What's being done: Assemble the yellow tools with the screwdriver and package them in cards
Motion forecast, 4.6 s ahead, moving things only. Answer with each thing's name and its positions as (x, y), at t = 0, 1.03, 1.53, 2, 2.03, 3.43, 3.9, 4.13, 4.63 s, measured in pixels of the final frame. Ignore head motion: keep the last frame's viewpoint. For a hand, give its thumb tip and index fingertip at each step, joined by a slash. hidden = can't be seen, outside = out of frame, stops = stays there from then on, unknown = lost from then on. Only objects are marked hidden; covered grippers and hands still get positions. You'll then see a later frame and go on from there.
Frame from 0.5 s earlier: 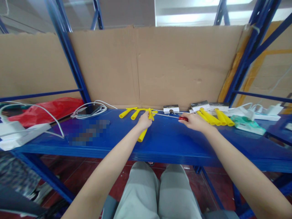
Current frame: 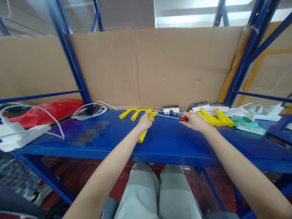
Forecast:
yellow T-shaped scraper tool: (146, 128) (145, 128) (146, 128) (146, 129) (146, 129) (147, 127) (149, 126) (151, 126) (152, 127)
red-handled screwdriver: (179, 119) (179, 120) (182, 120) (191, 121) (192, 121) (194, 125) stops
right hand: (181, 120)/(183, 121) (180, 122)/(182, 124) (183, 122)/(183, 124) (192, 121)/(194, 124) (193, 121)/(194, 124) (193, 126)/(196, 127) (193, 126)/(196, 128) (193, 126)/(196, 128) (192, 125)/(194, 126)

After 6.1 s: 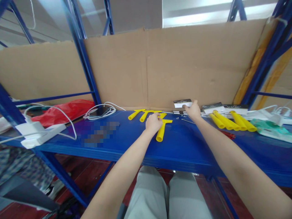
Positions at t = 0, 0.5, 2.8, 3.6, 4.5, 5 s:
yellow T-shaped scraper tool: (162, 128) (162, 128) (173, 120) (175, 126) (180, 126) (182, 126)
black and white packaging card: (183, 103) (184, 113) (169, 116) (168, 115) (170, 116) (172, 115)
left hand: (158, 119)/(160, 116) (163, 117)/(157, 123) (161, 113)/(161, 111) (164, 114)/(165, 113) (159, 109)/(163, 112) (162, 111)/(166, 112)
right hand: (184, 105)/(191, 101) (185, 113)/(190, 109) (173, 111)/(178, 113) (173, 111)/(178, 113) (175, 110)/(181, 113) (178, 109)/(182, 112)

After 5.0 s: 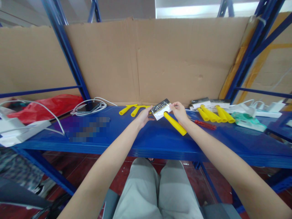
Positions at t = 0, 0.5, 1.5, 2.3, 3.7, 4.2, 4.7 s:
left hand: (153, 106)/(156, 107) (154, 105)/(160, 110) (157, 113)/(158, 107) (154, 112)/(155, 107) (151, 114)/(151, 110) (156, 116)/(151, 108) (156, 119)/(153, 112)
right hand: (168, 103)/(172, 106) (169, 102)/(173, 105) (170, 105)/(173, 106) (163, 112)/(166, 110) (162, 120)/(156, 116) stops

